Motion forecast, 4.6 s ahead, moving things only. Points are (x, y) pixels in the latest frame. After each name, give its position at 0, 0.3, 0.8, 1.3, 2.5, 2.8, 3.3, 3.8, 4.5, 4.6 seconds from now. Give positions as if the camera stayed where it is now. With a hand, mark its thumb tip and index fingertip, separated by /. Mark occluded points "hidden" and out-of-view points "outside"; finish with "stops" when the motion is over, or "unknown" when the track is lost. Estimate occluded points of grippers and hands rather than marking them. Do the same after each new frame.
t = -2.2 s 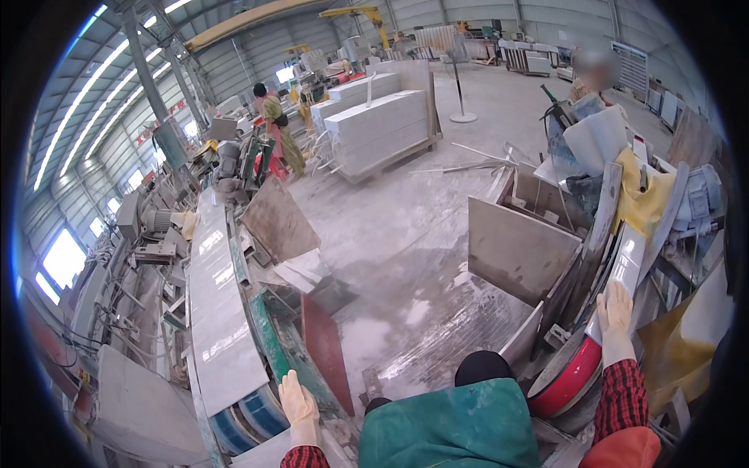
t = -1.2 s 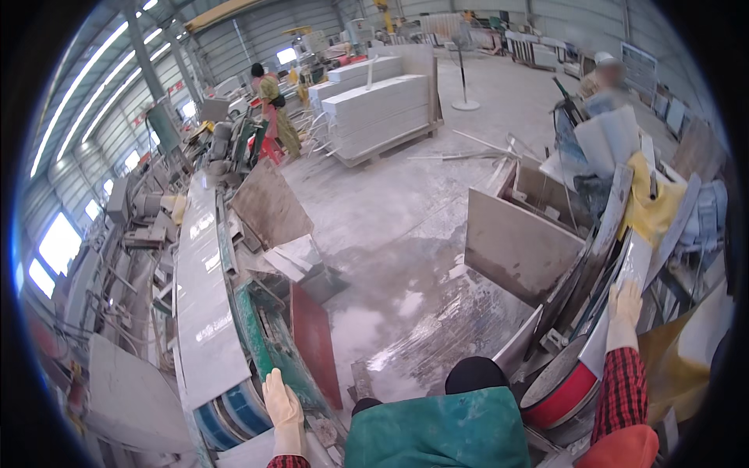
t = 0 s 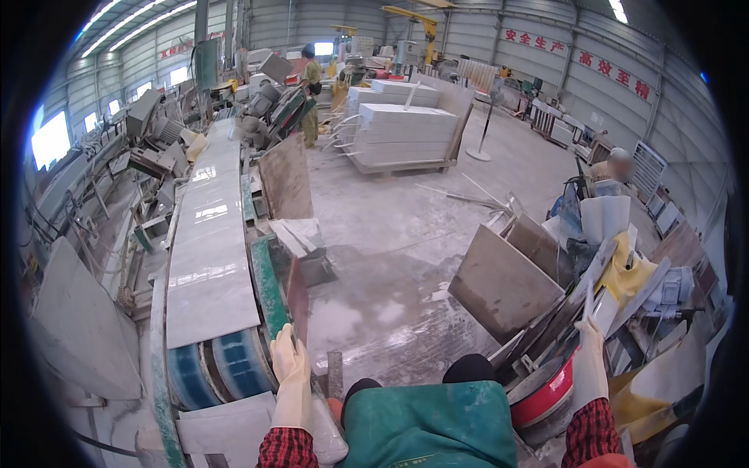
white rectangular stone tile: (589, 309) (478, 258) (269, 309) (213, 355) (216, 346) (218, 341) (216, 332) stops
white rectangular stone tile: (606, 309) (606, 309) (606, 309) (606, 309) (606, 309) (606, 309) (608, 319) (604, 321) stops
left hand: (301, 341)/(295, 327) (356, 298)/(354, 296) (250, 322)/(253, 317) (205, 362)/(213, 358) (206, 349)/(215, 358) (209, 355)/(220, 358) (278, 337)/(270, 318) (292, 345)/(287, 325) stops
right hand: (579, 326)/(584, 312) (494, 294)/(489, 268) (364, 317)/(338, 280) (567, 336)/(574, 320) (564, 355)/(574, 337) (563, 357)/(575, 339) (578, 338)/(586, 334) (581, 337)/(589, 331) (589, 330)/(595, 320) unknown

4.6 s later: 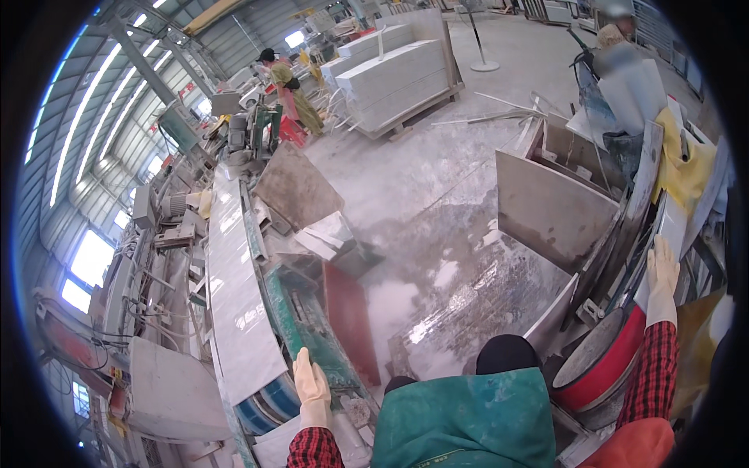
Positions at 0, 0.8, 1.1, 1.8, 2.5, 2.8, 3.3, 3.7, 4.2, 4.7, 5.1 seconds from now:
white rectangular stone tile: (661, 261) (655, 281) (653, 282) (658, 276) (668, 250) (602, 218) (267, 362) (257, 392) (264, 390) stops
left hand: (313, 366)/(305, 350) (309, 369)/(301, 354) (313, 364)/(305, 349) (313, 361)/(310, 352) (318, 359)/(311, 347) (330, 336)/(327, 323) (293, 358)/(296, 340) (256, 401)/(260, 396) (264, 395)/(265, 391) stops

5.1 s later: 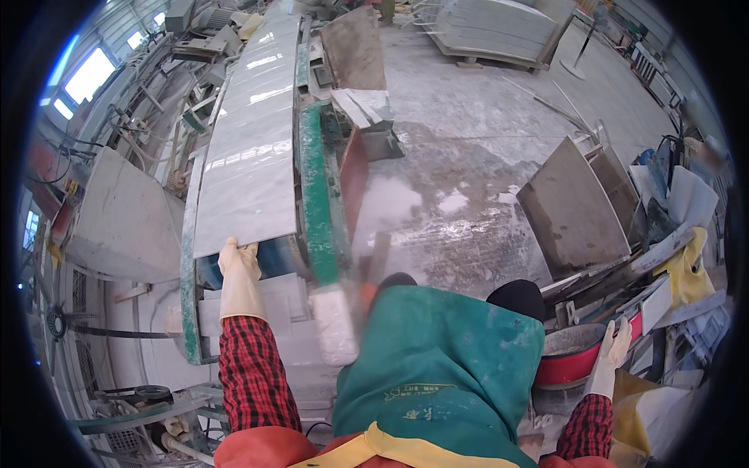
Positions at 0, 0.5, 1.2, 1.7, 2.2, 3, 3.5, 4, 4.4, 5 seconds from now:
white rectangular stone tile: (245, 232) (246, 228) (248, 208) stops
white rectangular stone tile: (655, 304) (655, 304) (655, 317) (657, 310) (657, 310) (652, 313) (645, 315) (634, 320) (633, 319) (639, 327)
left hand: (232, 238)/(238, 236) (225, 240)/(235, 240) (313, 218)/(307, 196) (328, 220)/(326, 198) (328, 219)/(327, 198) (326, 219)/(321, 198) (314, 217)/(312, 196) (313, 222)/(313, 200) (317, 222)/(318, 199) (336, 220)/(333, 201)
right hand: (614, 325)/(625, 319) (605, 328)/(620, 321) (626, 317)/(637, 317) (633, 314)/(640, 317) (631, 312)/(643, 309) (631, 306)/(641, 302) (636, 303)/(646, 298) (643, 301)/(652, 294) (642, 302)/(651, 299) (617, 321)/(631, 320)

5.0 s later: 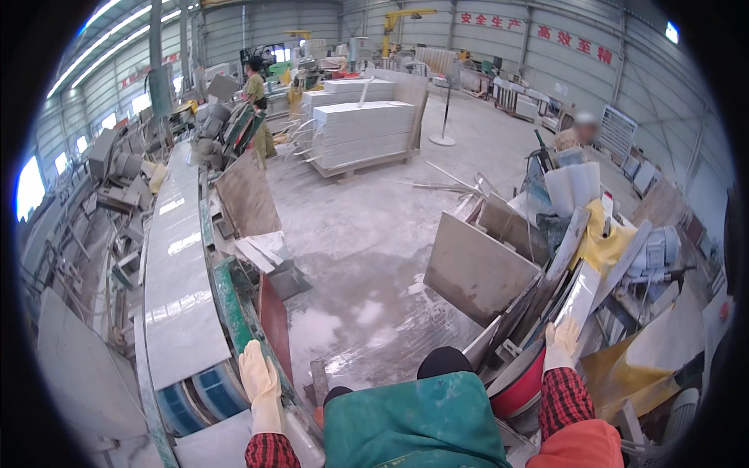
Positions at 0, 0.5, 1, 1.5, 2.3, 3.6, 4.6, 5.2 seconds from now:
white rectangular stone tile: (571, 318) (565, 325) (555, 288) (272, 311) (194, 389) (196, 379) (194, 370) (194, 370)
white rectangular stone tile: (588, 278) (588, 278) (588, 278) (588, 278) (588, 278) (584, 291) (581, 299) (579, 297)
left hand: (265, 360)/(257, 345) (265, 361)/(257, 344) (270, 359)/(262, 347) (263, 332)/(278, 323) (196, 401)/(188, 396) (180, 394)/(179, 396) (259, 363)/(249, 344) (259, 362)/(250, 345)
right hand: (552, 327)/(565, 317) (544, 346)/(563, 334) (539, 309)/(551, 293) (329, 340)/(302, 305) (496, 298)/(501, 277) (564, 316)/(576, 305) (569, 308)/(580, 304) (566, 308)/(576, 301)

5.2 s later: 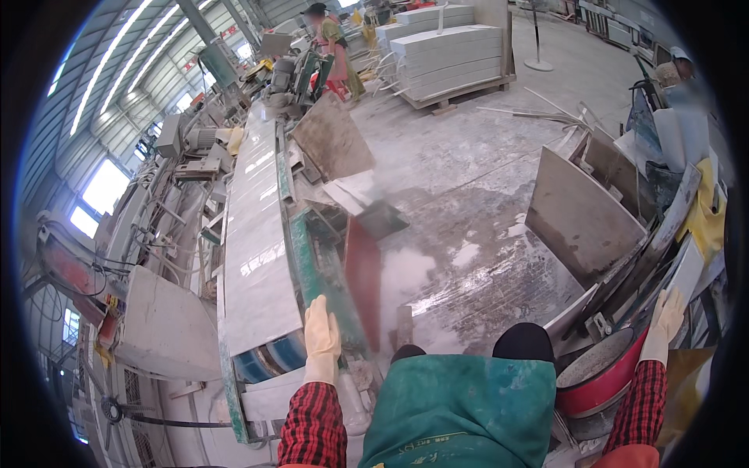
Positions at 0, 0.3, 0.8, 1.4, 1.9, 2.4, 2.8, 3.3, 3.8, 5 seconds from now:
white rectangular stone tile: (681, 281) (681, 285) (680, 287) (678, 294) (677, 294) (674, 302) (673, 305) (672, 306) (663, 312) (660, 314)
right hand: (667, 293)/(678, 288) (666, 297)/(677, 291) (663, 299)/(674, 294) (659, 303)/(672, 298) (657, 307)/(670, 300) (654, 310)/(666, 304) (652, 314)/(666, 306) (651, 314)/(664, 303) (661, 299)/(672, 286) (661, 304)/(673, 299)

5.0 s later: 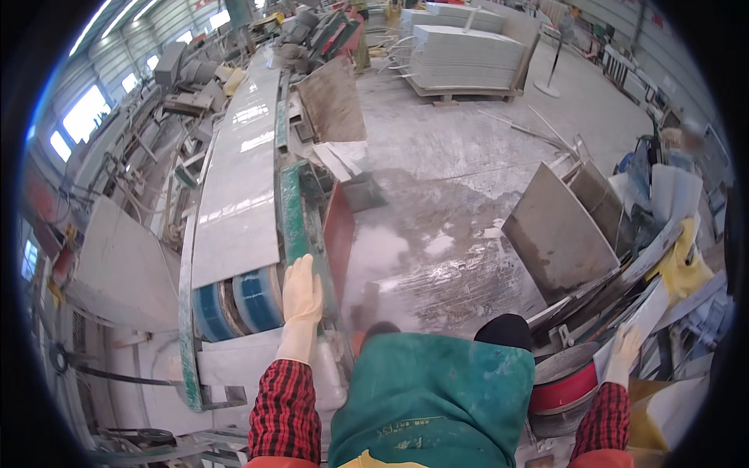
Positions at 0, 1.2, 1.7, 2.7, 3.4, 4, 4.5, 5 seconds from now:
white rectangular stone tile: (626, 333) (358, 221) (239, 291) (238, 288) (238, 283) stops
left hand: (315, 276)/(310, 257) (351, 244)/(359, 231) (230, 304)/(227, 299) (228, 293)/(231, 288) (223, 288)/(233, 291) (260, 283)/(251, 271) (310, 280)/(304, 260) (308, 280)/(300, 257)
right hand: (624, 327)/(635, 326) (412, 268)/(386, 220) (471, 252)/(470, 220) (613, 335)/(626, 329) (606, 340)/(621, 332) (625, 322)/(636, 318) stops

